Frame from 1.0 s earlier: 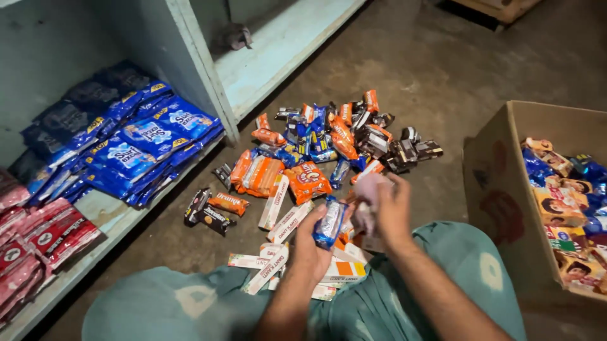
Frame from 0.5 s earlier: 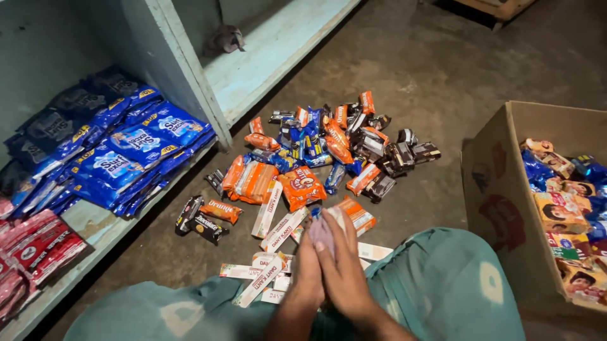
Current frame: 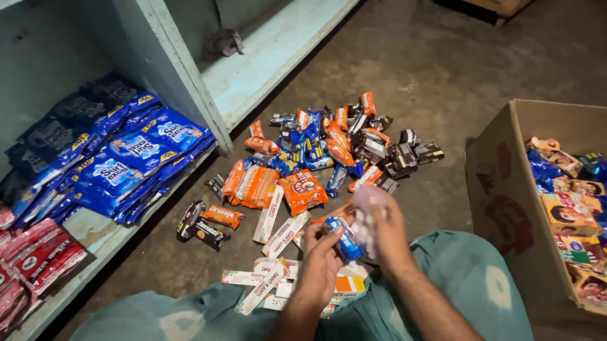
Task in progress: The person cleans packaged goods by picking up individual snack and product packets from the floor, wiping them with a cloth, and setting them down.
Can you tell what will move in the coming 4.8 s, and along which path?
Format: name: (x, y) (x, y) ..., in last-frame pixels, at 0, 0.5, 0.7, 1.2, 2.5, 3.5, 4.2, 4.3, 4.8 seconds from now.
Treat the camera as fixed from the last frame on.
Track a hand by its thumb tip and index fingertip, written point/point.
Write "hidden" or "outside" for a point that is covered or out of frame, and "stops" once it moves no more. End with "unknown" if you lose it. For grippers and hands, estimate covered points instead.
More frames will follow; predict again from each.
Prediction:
blue snack packet: (342, 238) (307, 220) (317, 221) (345, 232) hidden (345, 249) hidden hidden hidden
purple and white striped cloth: (366, 216) (321, 232) (331, 230) (362, 222) (337, 234) (377, 241) (524, 211) (498, 214) (451, 212)
black chocolate biscuit packet: (208, 234) (208, 234) (208, 234) (208, 234) (208, 234) (208, 234) (211, 230) (212, 230) (250, 226)
left hand: (335, 230)/(330, 221) (276, 216)/(307, 206) (293, 216)/(322, 205) (350, 236)/(336, 214) (326, 236)/(333, 215) (334, 237)/(335, 219) (254, 211)/(234, 210) (249, 221)/(220, 222) (239, 224)/(219, 230)
right hand: (373, 202)/(368, 196) (320, 253)/(314, 226) (323, 242)/(324, 212) (357, 212)/(356, 211) (334, 250)/(326, 223) (374, 222)/(363, 215) (574, 199)/(522, 177) (545, 193)/(500, 176) (485, 188)/(450, 180)

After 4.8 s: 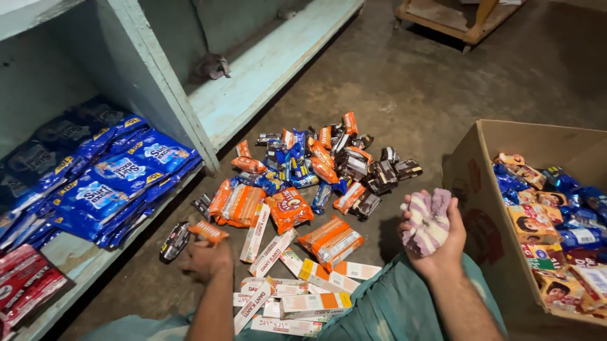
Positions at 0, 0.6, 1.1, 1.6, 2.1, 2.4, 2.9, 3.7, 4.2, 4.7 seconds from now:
purple and white striped cloth: (427, 222) (301, 252) (350, 248) (309, 257) (353, 243) (346, 255) (357, 253) (327, 254) (324, 234) (330, 253)
black chocolate biscuit packet: (233, 243) (288, 235) (331, 268) (303, 231) (333, 264) (325, 264) (340, 266) (305, 239) (323, 262) (287, 242)
left hand: (224, 241)/(204, 248) (290, 254)/(294, 235) (321, 247)/(337, 252) (293, 244)/(312, 239) (325, 241)/(338, 240) (322, 244)/(326, 243) (334, 248)/(346, 248) (290, 239)/(302, 232) (306, 247)/(318, 238) (272, 236)/(288, 229)
right hand: (456, 198)/(425, 191) (297, 263)/(299, 233) (354, 219)/(345, 212) (301, 266)/(301, 236) (352, 220)/(348, 216) (340, 244)/(334, 225) (351, 234)/(352, 226) (319, 263)/(317, 234) (328, 237)/(328, 214) (325, 255)/(335, 229)

